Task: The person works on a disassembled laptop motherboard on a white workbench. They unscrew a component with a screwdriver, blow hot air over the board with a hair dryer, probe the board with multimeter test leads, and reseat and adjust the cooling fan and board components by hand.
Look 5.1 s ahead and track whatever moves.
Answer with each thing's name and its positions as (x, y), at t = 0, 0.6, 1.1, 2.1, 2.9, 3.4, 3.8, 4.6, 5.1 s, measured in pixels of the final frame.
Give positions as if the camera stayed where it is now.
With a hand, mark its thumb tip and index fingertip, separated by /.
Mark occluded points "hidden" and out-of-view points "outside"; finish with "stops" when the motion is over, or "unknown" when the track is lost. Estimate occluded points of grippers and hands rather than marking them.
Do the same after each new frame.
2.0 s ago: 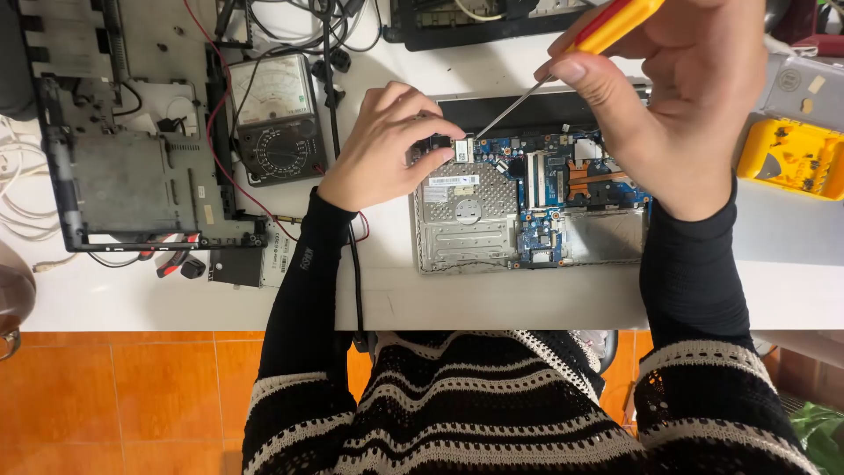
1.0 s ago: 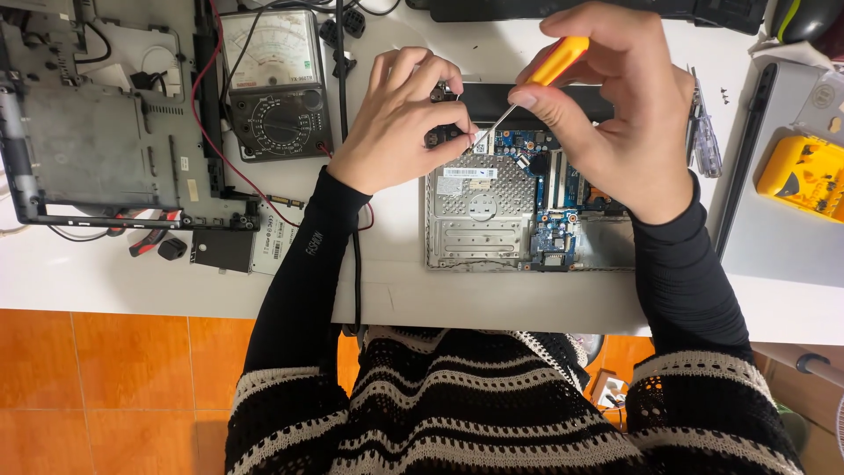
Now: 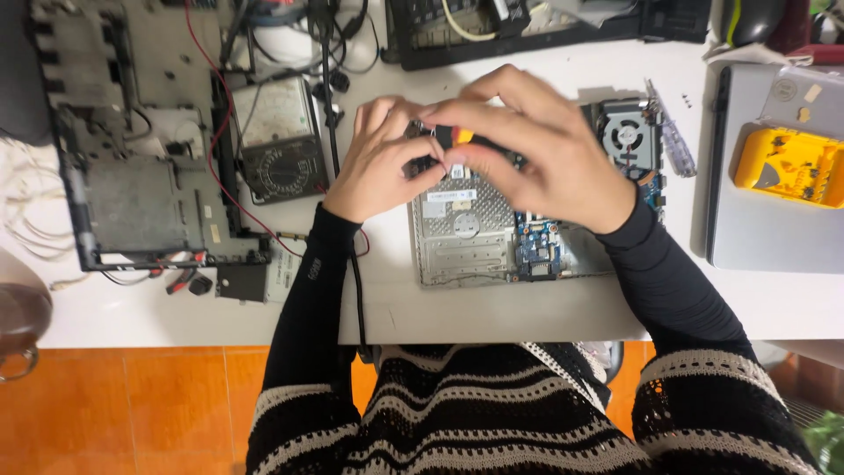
yellow and red screwdriver: (460, 137) hidden hidden hidden (448, 147) (411, 164) (486, 129) (747, 226) (714, 241)
left hand: (443, 173)/(431, 162) (441, 169)/(440, 141) (437, 167)/(429, 152) (438, 178)/(432, 154) (433, 177)/(425, 171) (428, 182)/(418, 173) (433, 186)/(425, 156) (444, 182)/(435, 153) (436, 204)/(431, 174)
right hand: (446, 164)/(432, 120) (445, 192)/(420, 157) (439, 202)/(424, 177) (444, 206)/(427, 183) (455, 184)/(436, 171) (437, 188)/(424, 169) (516, 142)/(522, 116) (706, 220)/(728, 244) (650, 234)/(667, 244)

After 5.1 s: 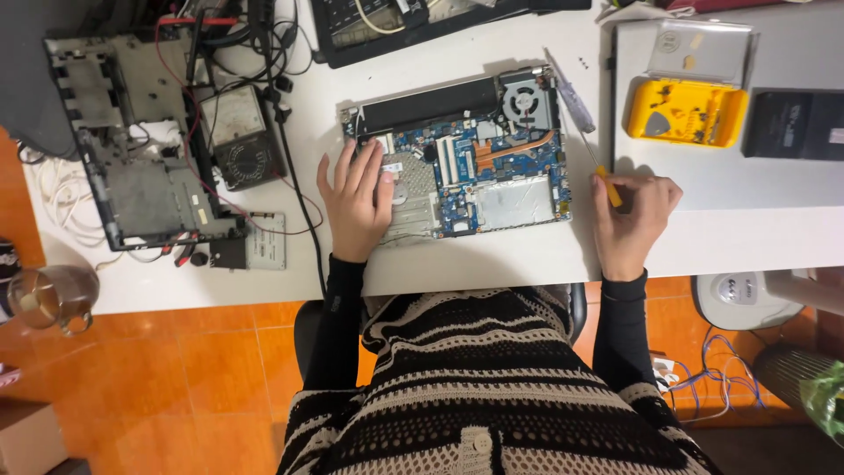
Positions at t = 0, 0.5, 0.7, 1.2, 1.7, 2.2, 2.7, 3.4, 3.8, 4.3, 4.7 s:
yellow and red screwdriver: (601, 173) (571, 167) (561, 173) (564, 170) (568, 169) (566, 170) (571, 175) (570, 155) stops
left hand: (385, 175)/(378, 149) (369, 175)/(369, 151) (368, 173)/(371, 149) (371, 174)/(371, 146) (465, 238)/(445, 193) (466, 239)/(451, 198) (460, 251)/(440, 202) (456, 247)/(436, 207) (403, 148)/(395, 93) (399, 156)/(389, 117) (407, 147)/(395, 101)
right hand: (596, 181)/(611, 188) (582, 190)/(582, 170) (576, 193)/(575, 177) (576, 182)/(577, 172) (563, 193)/(573, 175) (558, 198)/(569, 179) (573, 196)/(578, 187) (581, 180)/(587, 172) (432, 134)/(434, 124) (426, 133)/(424, 123) (432, 152)/(430, 137)

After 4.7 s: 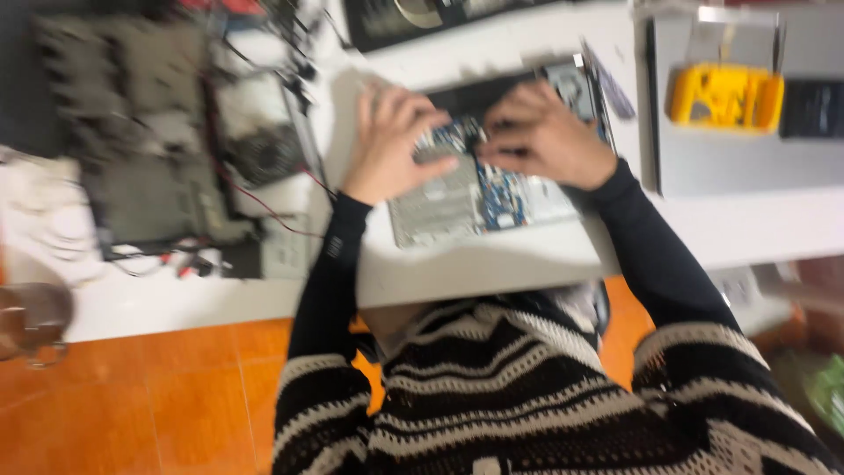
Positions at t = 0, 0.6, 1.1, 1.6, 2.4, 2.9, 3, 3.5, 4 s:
left hand: (455, 165)/(444, 119) (459, 157)/(448, 129) (459, 158)/(449, 131) (453, 147)/(450, 128) stops
right hand: (487, 169)/(484, 154) (490, 173)/(497, 162) (482, 159)/(478, 140) (475, 147)/(473, 130) (470, 149)/(471, 136) (466, 148)/(470, 132) (466, 147)/(469, 132) (469, 145)/(470, 131) (468, 140)/(472, 130)

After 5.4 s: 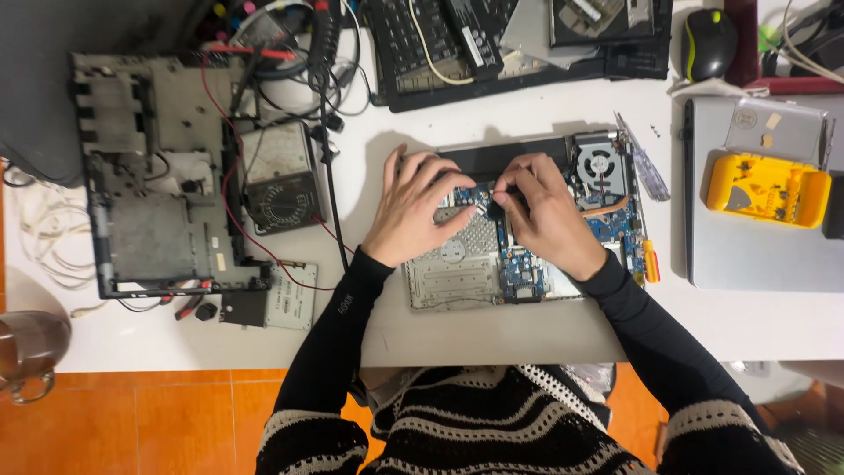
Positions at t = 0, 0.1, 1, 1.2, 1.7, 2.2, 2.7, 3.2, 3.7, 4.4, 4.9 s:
black hair dryer: (323, 18) (323, 18) (323, 18) (323, 18) (323, 18) (323, 18) outside outside outside (559, 325) (554, 311)
left hand: (473, 213)/(465, 187) (472, 214)/(467, 193) (470, 219)/(470, 210) (469, 218)/(469, 209) (467, 217)/(472, 199) (460, 228)/(468, 204) (463, 225)/(467, 196) (284, 160)/(301, 146) (248, 154)/(261, 133) (431, 198)/(429, 171) (451, 207)/(448, 171)
right hand: (496, 198)/(501, 189) (496, 196)/(502, 189) (500, 199)/(507, 189) (500, 198)/(507, 189) (501, 197)/(509, 189) (498, 202)/(506, 193) (499, 167)/(500, 155) outside/(329, 21) outside (619, 256)/(667, 210) (578, 279)/(622, 240)

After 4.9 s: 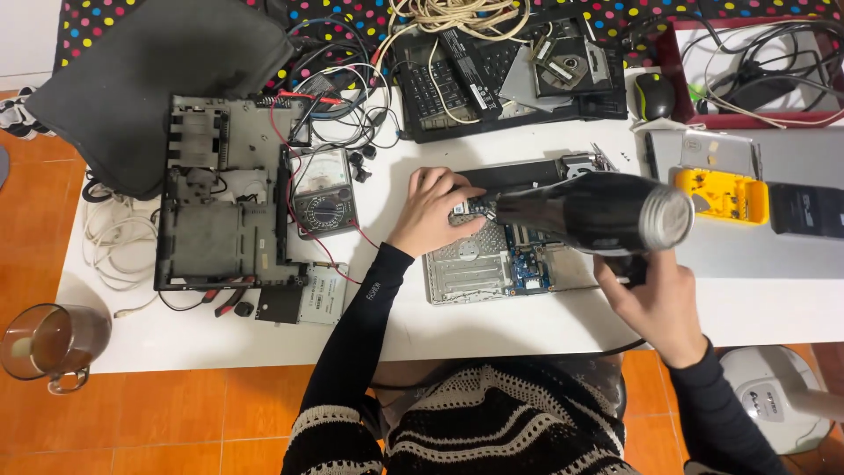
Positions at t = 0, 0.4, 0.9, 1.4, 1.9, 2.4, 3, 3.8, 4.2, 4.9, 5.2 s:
black hair dryer: (600, 214) (595, 226) (601, 244) (600, 241) (600, 241) (594, 241) (593, 234) (772, 242) (792, 228) (791, 213) (788, 210)
left hand: (483, 222)/(479, 194) (482, 215)/(480, 196) (481, 211)/(478, 196) (480, 213)/(477, 197) (481, 215)/(478, 196) (481, 217)/(477, 199) (480, 215)/(475, 198) (484, 205)/(479, 183) (583, 214)/(562, 189) (569, 200)/(570, 192) (573, 199)/(564, 193)
right hand: (602, 269)/(633, 231) (592, 275)/(626, 243) (592, 288)/(615, 262) (590, 283)/(615, 263) (590, 284)/(613, 264) (581, 285)/(605, 267) (578, 282)/(601, 259) (692, 286)/(744, 269) (702, 273)/(734, 270) (700, 269)/(728, 263) (697, 268)/(725, 260)

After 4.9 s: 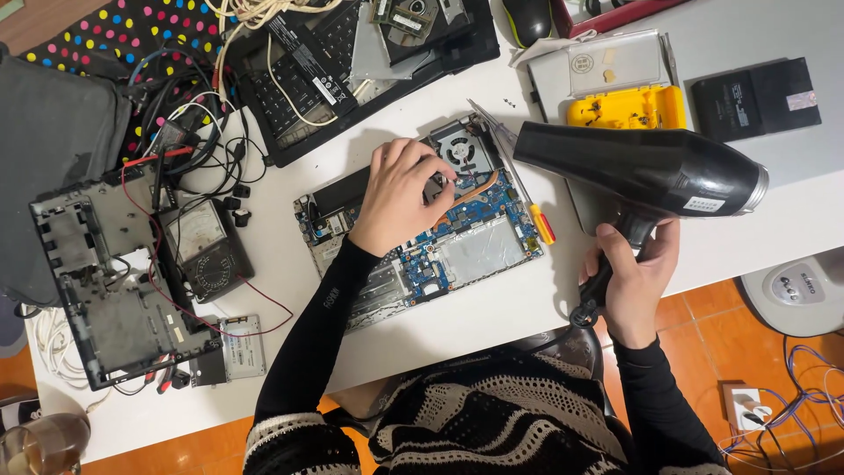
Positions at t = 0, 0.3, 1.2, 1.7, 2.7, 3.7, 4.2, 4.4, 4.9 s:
black hair dryer: (644, 169) (640, 168) (637, 168) (617, 174) (609, 203) (594, 202) (614, 199) (605, 202) (604, 206)
left hand: (449, 188)/(447, 179) (456, 183)/(446, 180) (451, 177)/(440, 180) (453, 172)/(443, 166) (468, 172)/(461, 170) (477, 165)/(469, 163) (482, 162)/(476, 160) (482, 160)/(476, 157) (487, 153)/(479, 151)
right hand: (601, 229)/(634, 213) (598, 228)/(629, 211) (594, 226)/(627, 211) (587, 236)/(613, 215) (578, 264)/(622, 227) (568, 261)/(609, 229) (583, 260)/(633, 219) (578, 265)/(626, 224) (576, 266)/(626, 231)

